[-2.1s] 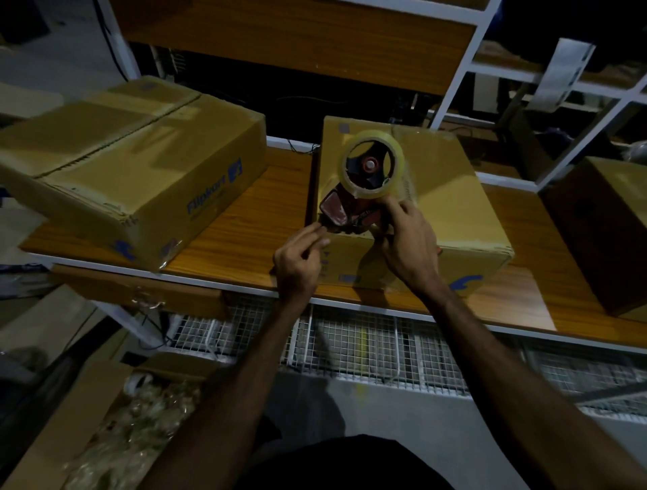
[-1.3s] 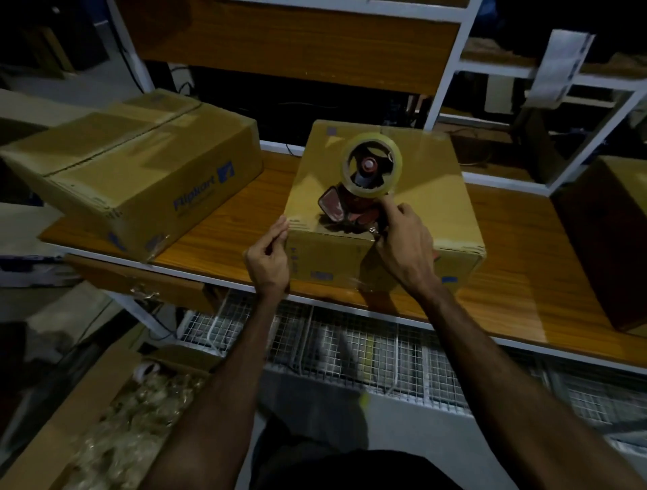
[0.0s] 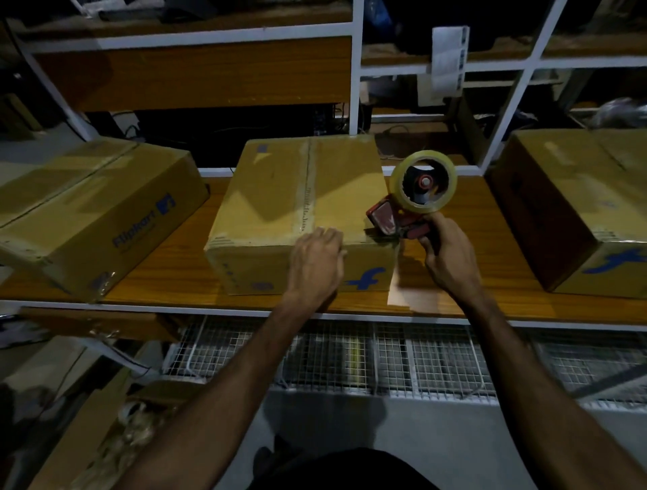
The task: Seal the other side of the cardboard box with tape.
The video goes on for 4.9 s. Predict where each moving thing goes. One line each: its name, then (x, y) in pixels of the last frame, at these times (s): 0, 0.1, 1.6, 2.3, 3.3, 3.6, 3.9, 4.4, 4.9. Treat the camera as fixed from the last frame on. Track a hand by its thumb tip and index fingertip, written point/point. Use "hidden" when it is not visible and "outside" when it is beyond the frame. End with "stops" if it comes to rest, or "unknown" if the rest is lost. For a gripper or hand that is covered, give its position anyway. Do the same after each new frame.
red tape dispenser with tape roll: (413, 203) (413, 203) (488, 179) (456, 231) (442, 244) (437, 247) (438, 246) (445, 252) (445, 252)
left hand: (345, 248)/(341, 233) (361, 248)/(353, 229) stops
right hand: (422, 240)/(420, 220) (422, 240)/(420, 221) (519, 211)/(512, 189) (482, 260)/(475, 233) (453, 269)/(452, 243) (444, 268)/(443, 246) (444, 266)/(453, 243) (385, 274)/(409, 240) (381, 285)/(398, 246)

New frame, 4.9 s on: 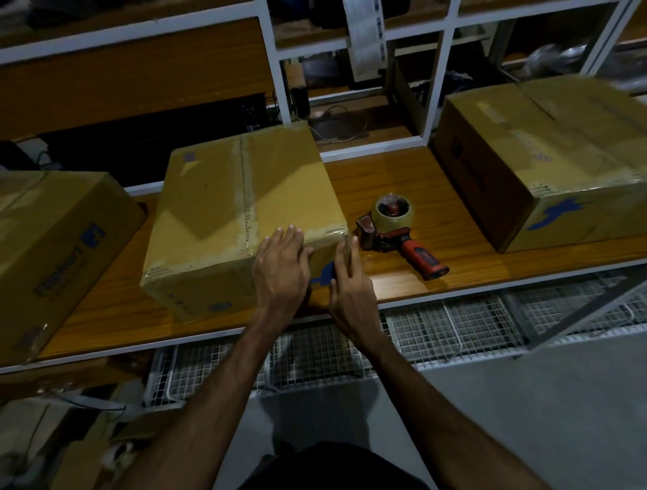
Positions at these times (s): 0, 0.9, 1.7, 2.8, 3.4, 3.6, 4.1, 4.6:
left hand: (307, 247)/(296, 230) (306, 260)/(296, 229) (156, 286)/(164, 248) (154, 289)/(152, 280) (150, 295)/(154, 284) (161, 288)/(155, 282) (155, 280)/(141, 288) (154, 281)/(130, 287)
right hand: (336, 280)/(344, 239) (337, 239)/(338, 222) (320, 246)/(309, 225) (232, 246)/(230, 245) (220, 253)/(230, 241) (213, 255)/(231, 248) (172, 277)/(185, 269) (292, 250)/(301, 243)

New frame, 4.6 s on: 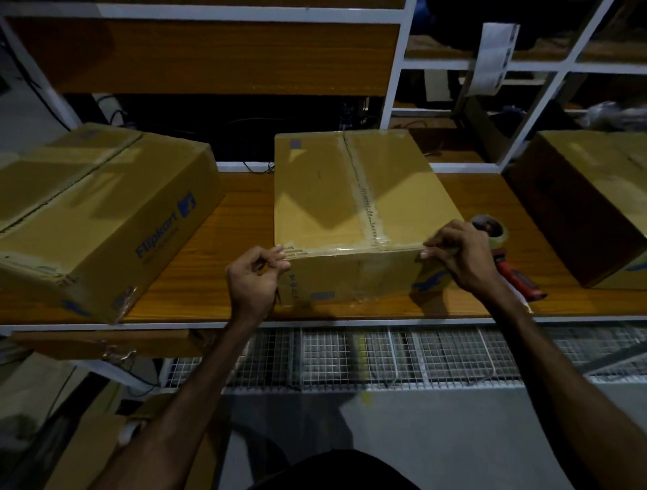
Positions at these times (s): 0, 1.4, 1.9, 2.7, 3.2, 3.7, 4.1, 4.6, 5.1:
left hand: (282, 261)/(274, 263) (277, 296)/(271, 288) (302, 254)/(301, 245) (327, 255)/(331, 243) (367, 216)/(370, 200) (352, 149)/(344, 137) (357, 142)/(339, 132) (328, 138)/(323, 149) (289, 142)/(273, 147)
right hand: (421, 253)/(428, 248) (456, 270)/(456, 268) (341, 251)/(348, 240) (396, 251)/(389, 238) (377, 223)/(376, 231) (357, 207)/(366, 217) (347, 178)/(357, 190) (344, 142)/(346, 144) (398, 147)/(404, 149)

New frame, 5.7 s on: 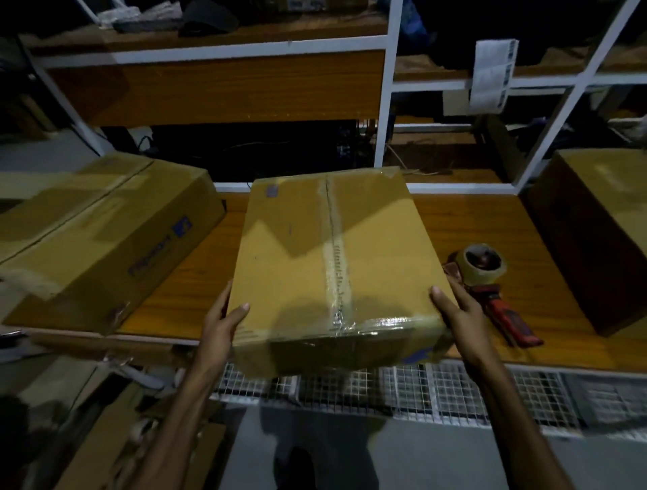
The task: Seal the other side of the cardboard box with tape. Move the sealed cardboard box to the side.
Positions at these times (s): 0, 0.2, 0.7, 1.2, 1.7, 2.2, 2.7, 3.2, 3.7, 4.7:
taped Flipkart cardboard box: (338, 271) (338, 285) (298, 352) outside outside outside outside outside stops
Flipkart cardboard box with dark flap seam: (101, 237) (101, 237) (101, 237) (101, 237) (101, 237) (101, 237) (101, 237) (101, 237) (101, 237) (95, 225)
left hand: (247, 302)/(240, 277) (228, 328)/(247, 321) (210, 351)/(234, 337) (219, 353)/(255, 333) (549, 259)/(552, 261) outside outside (549, 379)/(548, 369) (258, 448)/(256, 433) (46, 275)/(27, 275)
right hand: (433, 288)/(436, 272) (443, 313)/(432, 310) (439, 357)/(456, 333) (604, 476)/(601, 431) outside outside outside outside (354, 391)/(351, 379) (188, 170)/(193, 166)

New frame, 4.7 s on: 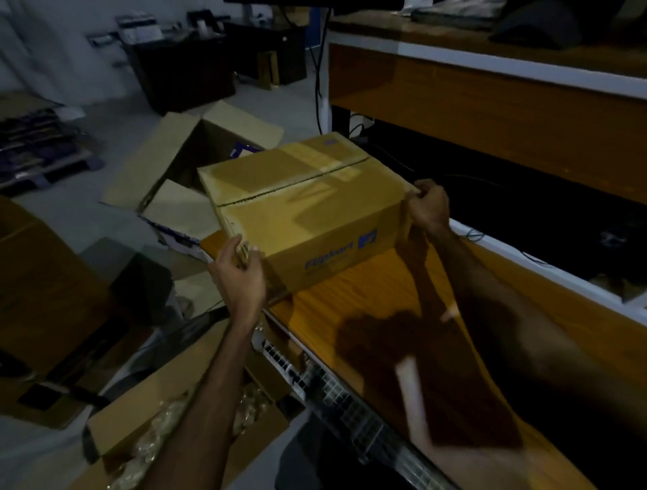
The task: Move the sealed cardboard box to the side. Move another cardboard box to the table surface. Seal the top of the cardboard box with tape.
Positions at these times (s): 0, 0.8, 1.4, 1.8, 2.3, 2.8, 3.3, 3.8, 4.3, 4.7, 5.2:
Flipkart cardboard box with dark flap seam: (308, 212) (312, 270) (502, 421) (584, 464) (580, 442) stops
left hand: (255, 245)/(241, 235) (225, 262)/(216, 244) (368, 350)/(357, 320) (427, 383)/(414, 347) outside outside outside outside outside outside (613, 376)/(622, 389)
right hand: (410, 189)/(415, 185) (416, 327)/(454, 320) outside outside outside outside outside outside outside outside outside

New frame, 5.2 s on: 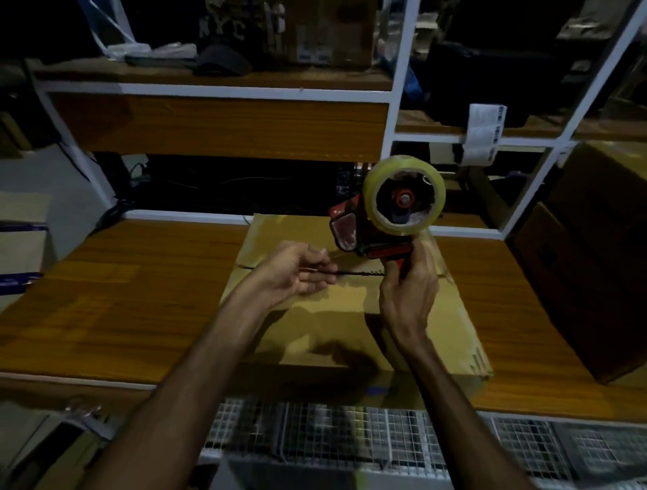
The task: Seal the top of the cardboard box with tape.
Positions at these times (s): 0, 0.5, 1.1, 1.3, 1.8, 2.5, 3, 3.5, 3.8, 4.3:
red tape dispenser with tape roll: (391, 219) (284, 221) (309, 218) (306, 224) (311, 229) (311, 238) (294, 245) (284, 246) (285, 241) (378, 251)
left hand: (323, 256)/(326, 260) (223, 257)/(228, 261) (210, 264)/(213, 268) (216, 275)/(217, 278) (236, 285)/(238, 290) (240, 296)/(235, 293) (239, 276)/(243, 258) (233, 287)/(240, 262) (230, 288)/(237, 263) (245, 282)/(244, 260)
right hand: (395, 261)/(401, 240) (299, 252)/(310, 223) (307, 244)/(320, 223) (299, 249)/(320, 227) (303, 253)/(322, 227) (317, 265)/(321, 234) (311, 263)/(309, 233) (311, 263)/(307, 234) (318, 258)/(314, 229) (416, 270)/(410, 242)

